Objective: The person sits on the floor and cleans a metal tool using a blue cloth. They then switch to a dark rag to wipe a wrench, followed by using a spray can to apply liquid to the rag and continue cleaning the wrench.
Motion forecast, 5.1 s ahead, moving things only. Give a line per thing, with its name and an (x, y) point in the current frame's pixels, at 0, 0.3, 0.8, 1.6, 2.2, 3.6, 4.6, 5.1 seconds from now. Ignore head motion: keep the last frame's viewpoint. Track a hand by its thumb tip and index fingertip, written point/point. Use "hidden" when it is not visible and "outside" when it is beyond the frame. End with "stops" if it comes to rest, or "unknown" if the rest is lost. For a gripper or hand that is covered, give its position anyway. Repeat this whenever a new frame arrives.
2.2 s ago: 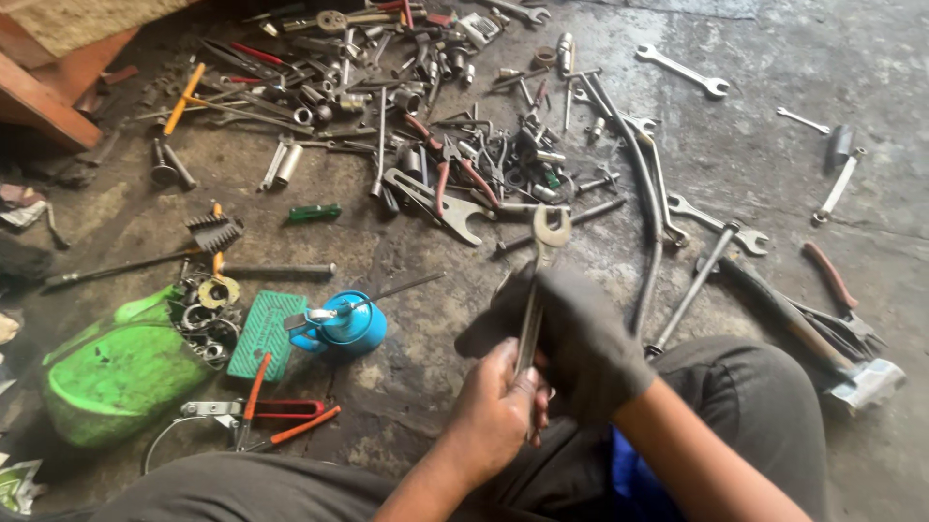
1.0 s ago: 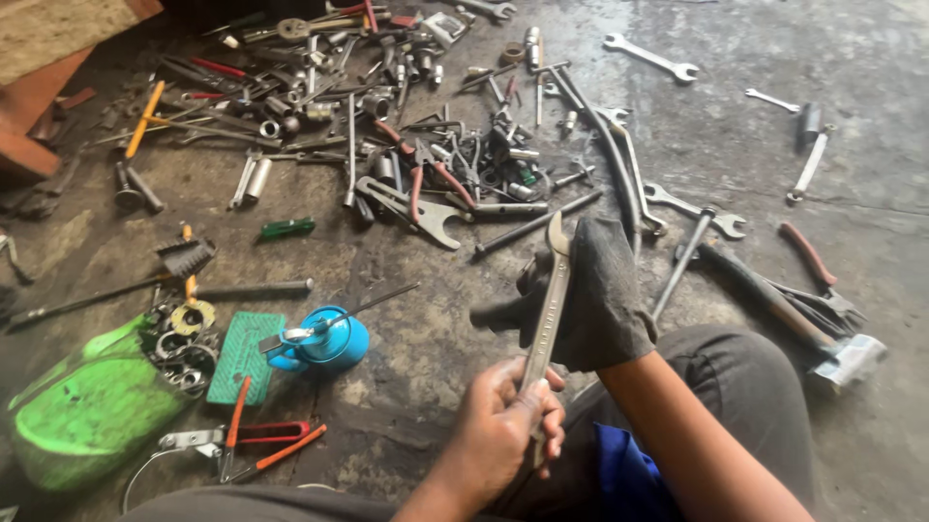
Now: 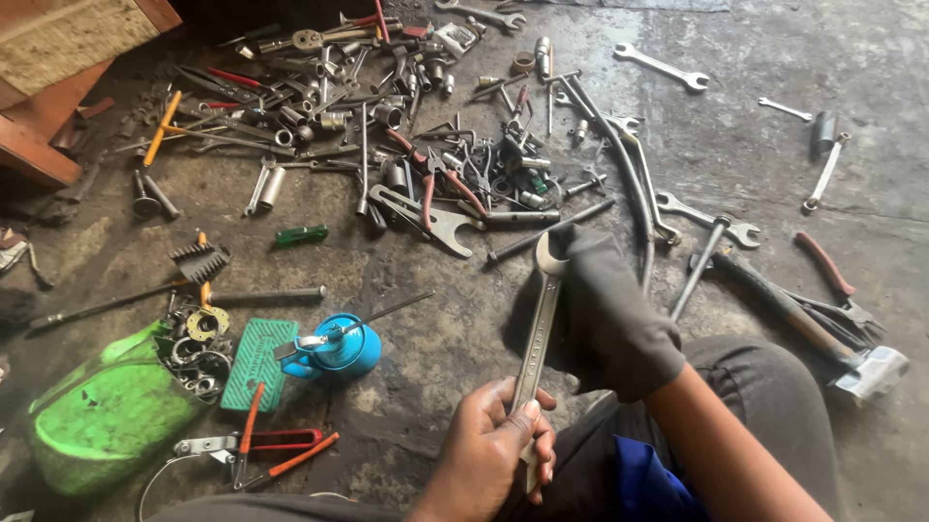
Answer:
large double open-end steel wrench: (537, 351) (541, 365) (539, 350) (560, 364) (541, 358) (511, 338) (493, 314) (503, 331)
dark grey rag: (598, 315) (596, 314) (606, 299) (617, 304) (610, 305) (580, 311) (539, 353) (550, 328)
left hand: (535, 402)/(549, 406) (542, 415)/(545, 419) (538, 408)/(545, 412) (553, 425)/(558, 425) (535, 415)/(545, 417) (511, 382)/(509, 383) (507, 367)/(501, 351) (507, 371)/(510, 362)
right hand: (580, 240)/(564, 267) (555, 256)/(554, 281) (582, 245)/(578, 264) (590, 251)/(589, 250) (572, 277)/(575, 253) (543, 285)/(546, 279) (464, 325)/(472, 330) (508, 329)/(503, 327)

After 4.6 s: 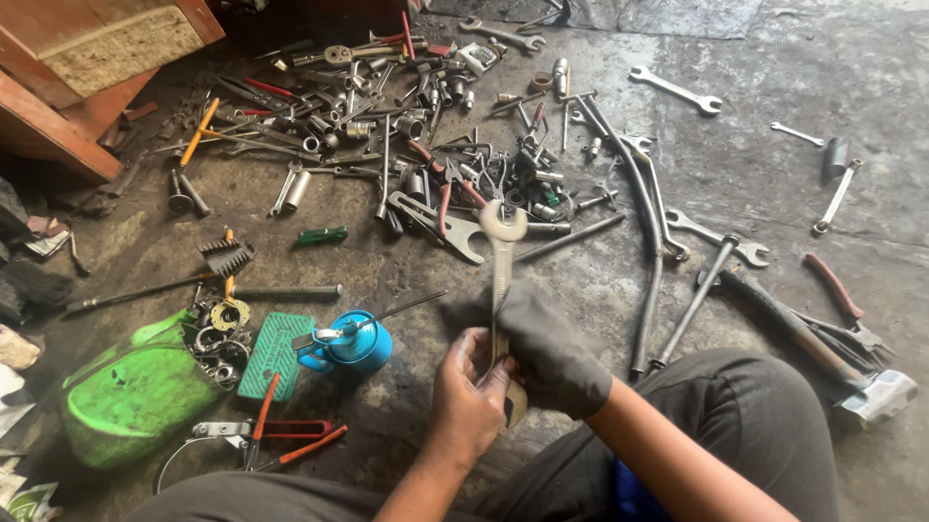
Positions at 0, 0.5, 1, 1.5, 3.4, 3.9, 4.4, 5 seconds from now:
large double open-end steel wrench: (502, 307) (512, 325) (522, 322) (543, 325) (479, 289) (544, 309) (556, 326) (551, 337)
dark grey rag: (544, 345) (556, 328) (545, 326) (575, 299) (533, 330) (565, 319) (606, 293) (607, 288)
left hand: (513, 358)/(508, 343) (513, 363)/(517, 356) (516, 364)/(526, 370) (520, 379)/(520, 369) (454, 331)/(451, 312) (542, 376)/(536, 343) (544, 390)/(547, 356) (533, 401)/(531, 361)
right hand: (475, 315)/(483, 320) (515, 327)/(511, 325) (499, 308)/(495, 308) (556, 236)/(552, 248) (478, 324)/(469, 328) (520, 297)/(517, 297) (570, 274)/(563, 267) (558, 276)/(555, 266)

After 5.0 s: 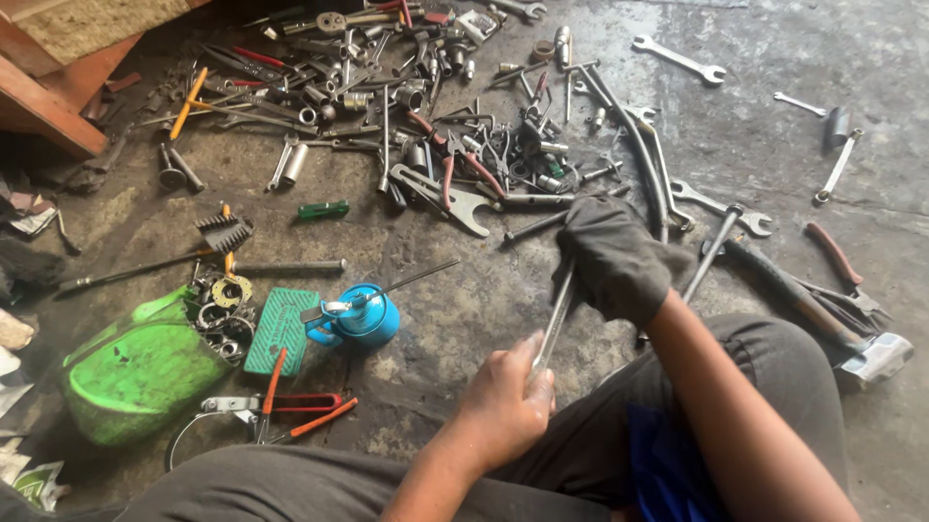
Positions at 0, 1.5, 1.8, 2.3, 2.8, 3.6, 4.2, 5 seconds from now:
large double open-end steel wrench: (559, 312) (488, 334) (509, 368) (511, 373) stops
dark grey rag: (617, 261) (595, 263) (571, 296) (595, 332) (529, 292) (554, 291) (577, 306) (543, 409)
left hand: (545, 373)/(542, 335) (477, 372)/(472, 368) (477, 365)/(477, 358) (564, 277)/(558, 271) (568, 280)/(557, 277) (528, 366)/(486, 351) (539, 386)/(521, 379) (530, 384)/(550, 341)
right hand: (567, 250)/(564, 240) (580, 271)/(575, 263) (546, 292)/(538, 287) (487, 315)/(479, 301) (480, 304)/(473, 285) (505, 287)/(500, 260) (564, 254)/(549, 243) (543, 371)/(502, 352)

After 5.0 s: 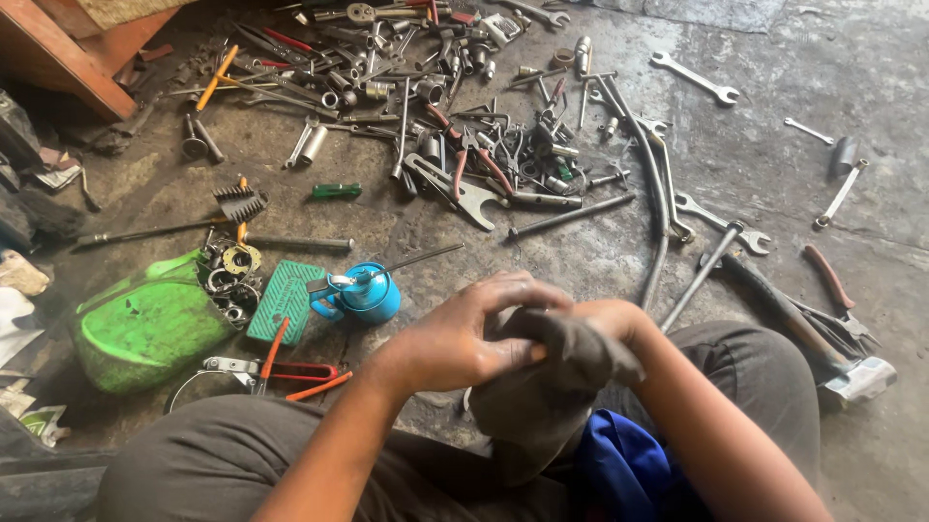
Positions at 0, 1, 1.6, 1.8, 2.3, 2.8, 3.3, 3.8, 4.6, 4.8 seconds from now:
dark grey rag: (544, 384) (454, 321) (491, 302) (482, 303) (564, 342) (515, 327) (524, 325) (507, 318) (563, 284) (532, 287)
left hand: (535, 349)/(556, 312) (433, 266)/(432, 239) (473, 304)/(487, 247) (467, 304)/(488, 270) (477, 314)/(495, 274) (477, 324)/(479, 322) (501, 305)/(501, 303) (506, 303)/(501, 292) (328, 268)/(329, 258) (313, 280)/(315, 285)
right hand: (547, 355)/(510, 335) (502, 383)/(486, 382) (489, 324)/(489, 248) (477, 336)/(477, 251) (546, 298)/(549, 287) (498, 352)/(486, 283) (516, 292)/(510, 272) (521, 280)/(509, 271) (589, 239)/(588, 222) (543, 248)/(539, 238)

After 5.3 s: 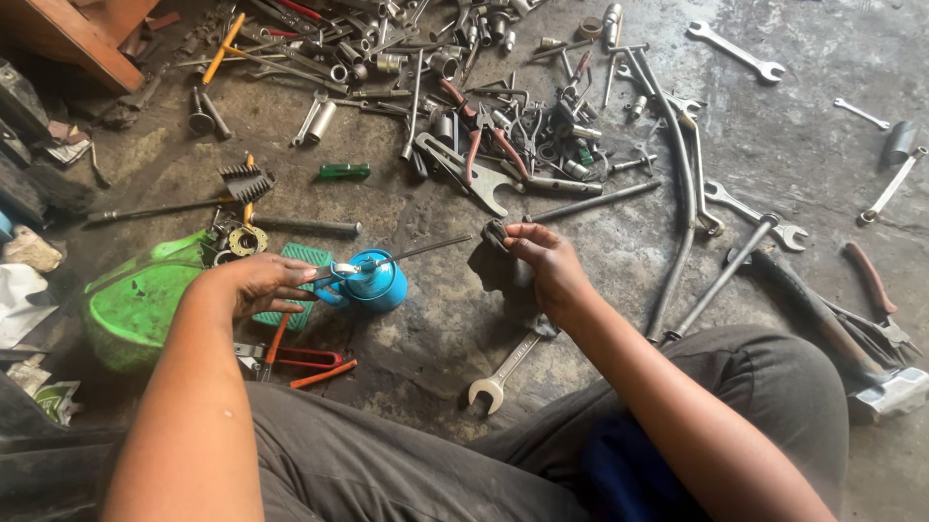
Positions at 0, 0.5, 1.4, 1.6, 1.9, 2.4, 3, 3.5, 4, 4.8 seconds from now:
dark grey rag: (504, 267) (493, 264) (481, 270) (481, 269) (479, 270) (480, 271) (480, 266) (478, 267) (491, 269) (669, 194)
left hand: (313, 273)/(323, 273) (314, 272)/(322, 270) (318, 272)/(323, 269) (318, 271)/(323, 269) (318, 273)/(323, 268) (319, 274)/(323, 271) (319, 277)/(322, 273) (320, 277)/(324, 275) (314, 277)/(322, 274) (317, 247)/(295, 242)
right hand: (511, 242)/(507, 231) (502, 244)/(499, 233) (491, 251)/(489, 240) (493, 249)/(490, 239) (489, 250)/(488, 239) (490, 250)/(488, 241) (491, 247)/(490, 235) (489, 249)/(488, 237) (501, 240)/(501, 230) (752, 171)/(752, 171)

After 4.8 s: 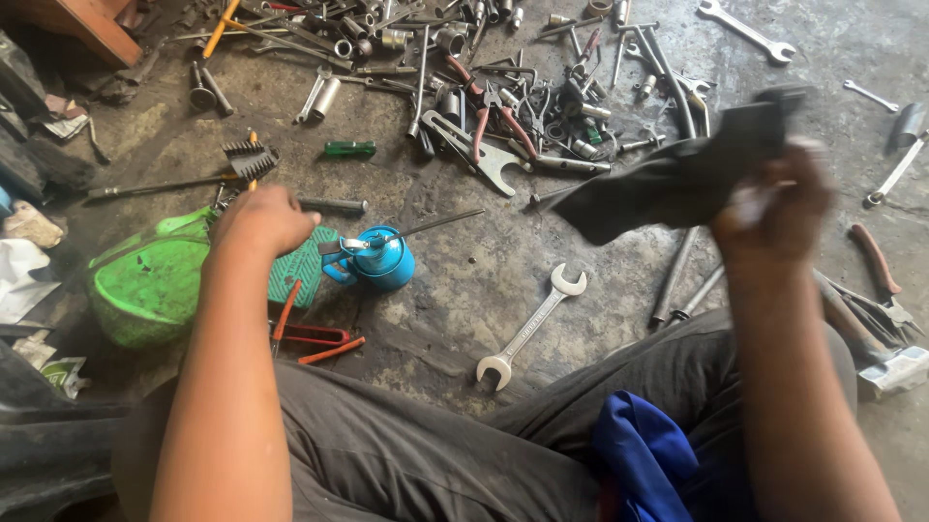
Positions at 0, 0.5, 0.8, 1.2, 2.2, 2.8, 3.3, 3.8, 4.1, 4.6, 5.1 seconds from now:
large double open-end steel wrench: (531, 326) (537, 323) (541, 327) (552, 326) (548, 272) (536, 268) (526, 248) (527, 255) (527, 262) (538, 267) (544, 272)
dark grey rag: (679, 174) (697, 207) (689, 205) (678, 202) (619, 255) (572, 266) (537, 307) (564, 291) (611, 232) (598, 250) (607, 263)
left hand: (323, 227)/(301, 222) (529, 358)/(515, 340) (523, 361)/(514, 349) (549, 361)/(536, 356) (546, 306)/(557, 305) (481, 263)/(547, 304) (460, 254)/(535, 296) (464, 248)/(533, 278) (479, 249)/(537, 273) (487, 253)/(544, 280) (503, 257)/(552, 290)
right hand: (766, 149)/(766, 150) (765, 157)/(757, 143) (758, 156)/(751, 139) (748, 152)/(739, 134) (622, 201)/(632, 171) (551, 253)/(547, 237) (531, 281)/(532, 271) (546, 237)/(555, 225) (638, 182)/(640, 172) (603, 184)/(611, 173) (606, 197)/(610, 184)

